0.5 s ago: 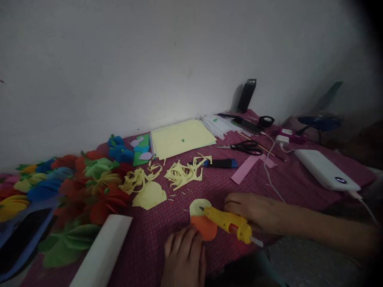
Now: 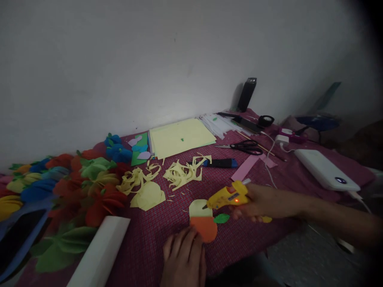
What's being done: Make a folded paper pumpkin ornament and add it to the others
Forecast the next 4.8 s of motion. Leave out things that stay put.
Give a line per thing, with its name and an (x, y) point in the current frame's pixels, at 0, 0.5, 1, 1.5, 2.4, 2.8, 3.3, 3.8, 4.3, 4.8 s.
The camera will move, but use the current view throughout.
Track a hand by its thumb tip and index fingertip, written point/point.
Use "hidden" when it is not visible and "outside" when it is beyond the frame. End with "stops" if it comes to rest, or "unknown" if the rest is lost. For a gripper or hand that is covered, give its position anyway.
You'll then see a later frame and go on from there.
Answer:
yellow hot glue gun: (230, 197) (229, 204) (258, 206) (250, 196) (253, 195) stops
left hand: (197, 248)/(202, 237) (198, 247)/(203, 236) (191, 247)/(196, 226) (195, 239)/(200, 218) (198, 240)/(199, 219) (197, 240)/(198, 219) (191, 234)/(194, 226) (191, 233)/(196, 227) (190, 235)/(195, 231) (190, 234)/(196, 231)
right hand: (236, 215)/(232, 213) (239, 218)/(229, 217) (264, 195)/(241, 189) (266, 206)/(244, 183) (217, 235)/(209, 224) (216, 229)/(210, 225) (214, 228)/(209, 224) stops

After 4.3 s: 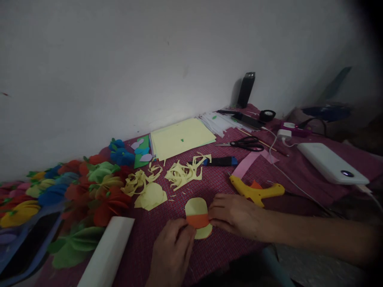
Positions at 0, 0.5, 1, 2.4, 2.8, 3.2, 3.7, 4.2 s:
left hand: (190, 233)/(194, 229) (189, 232)/(195, 229) (191, 233)/(197, 229) (200, 230)/(202, 237) (200, 226)/(202, 246) (199, 231)/(196, 249) (201, 239)/(202, 223) (204, 235)/(206, 221)
right hand: (211, 223)/(209, 222) (211, 224)/(209, 224) (210, 220)/(211, 222) (210, 224)/(208, 223) (209, 223)/(207, 222) (207, 212)/(209, 214) (204, 203)/(207, 205) (201, 197)/(204, 199)

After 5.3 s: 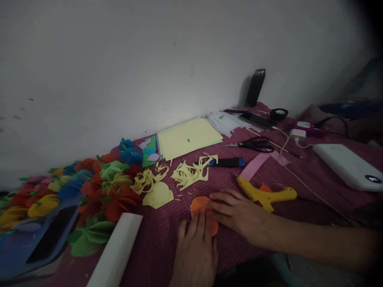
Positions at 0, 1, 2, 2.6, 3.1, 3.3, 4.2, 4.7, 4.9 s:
orange and yellow paper pumpkin with green leaf: (203, 214) (204, 214) (205, 217) (204, 217) (200, 215) (200, 212) (199, 201) (203, 199) (203, 203)
left hand: (211, 235)/(213, 217) (216, 238)/(213, 216) (207, 241)/(203, 212) (182, 237)/(192, 213) (187, 237)/(194, 215) (190, 230)/(195, 213) (192, 204)/(189, 195) (200, 207)/(202, 194) (201, 214)/(201, 193)
right hand: (223, 225)/(208, 218) (218, 213)/(201, 204) (227, 216)/(210, 208) (222, 226)/(207, 216) (213, 226)/(205, 225) (213, 219)/(204, 219) (204, 196)/(210, 202) (205, 193)/(209, 201) (205, 196)/(207, 203)

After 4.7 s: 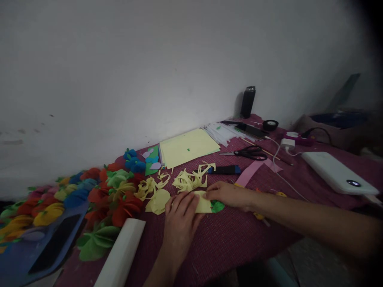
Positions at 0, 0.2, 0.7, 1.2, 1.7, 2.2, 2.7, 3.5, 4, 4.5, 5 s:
orange and yellow paper pumpkin with green leaf: (202, 203) (201, 207) (197, 205) (200, 209) (191, 218) (190, 217) (196, 197) (195, 209) (197, 212) (198, 212) (201, 216)
left hand: (199, 211)/(200, 199) (200, 217)/(199, 198) (189, 203)/(186, 191) (196, 207)/(195, 196) (194, 209)/(205, 210) unknown
right hand: (204, 198)/(207, 205) (203, 200)/(205, 206) (201, 189)/(203, 201) (211, 205)/(204, 190) (202, 201)/(197, 197) (197, 205)/(196, 203) (207, 186)/(205, 188) (197, 206)/(197, 199) (200, 212)/(203, 213) (202, 212)/(205, 215) (204, 209)/(211, 216)

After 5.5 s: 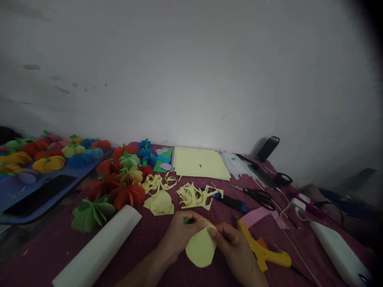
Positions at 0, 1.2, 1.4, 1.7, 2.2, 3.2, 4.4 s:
orange and yellow paper pumpkin with green leaf: (201, 242) (208, 229) (209, 230) (211, 232) (210, 237) (218, 239) (212, 240)
right hand: (210, 228)/(211, 241) (216, 227)/(213, 233) (216, 229)/(215, 238) (216, 231)/(212, 238) (219, 229)/(220, 242) (222, 219)/(222, 229) (217, 230)/(220, 242)

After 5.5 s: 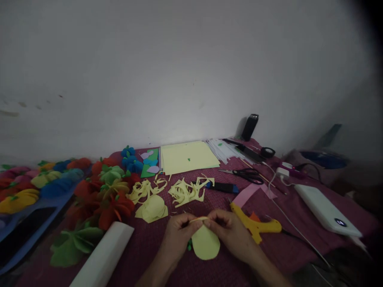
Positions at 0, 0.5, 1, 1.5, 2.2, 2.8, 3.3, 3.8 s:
orange and yellow paper pumpkin with green leaf: (205, 238) (207, 238) (204, 242) (202, 220) (206, 225) (207, 215) (202, 221) (204, 223)
left hand: (202, 220)/(201, 228) (201, 218)/(203, 225) (199, 218)/(201, 224) (198, 215)/(198, 219) (185, 228)/(198, 226) (190, 210)/(189, 195) (196, 214)/(182, 191) (204, 221)/(204, 213)
right hand: (206, 221)/(209, 229) (204, 217)/(206, 224) (202, 217)/(204, 225) (207, 220)/(205, 223) (221, 222)/(210, 236) (214, 221)/(214, 229) (209, 223)/(205, 226) (209, 217)/(206, 223)

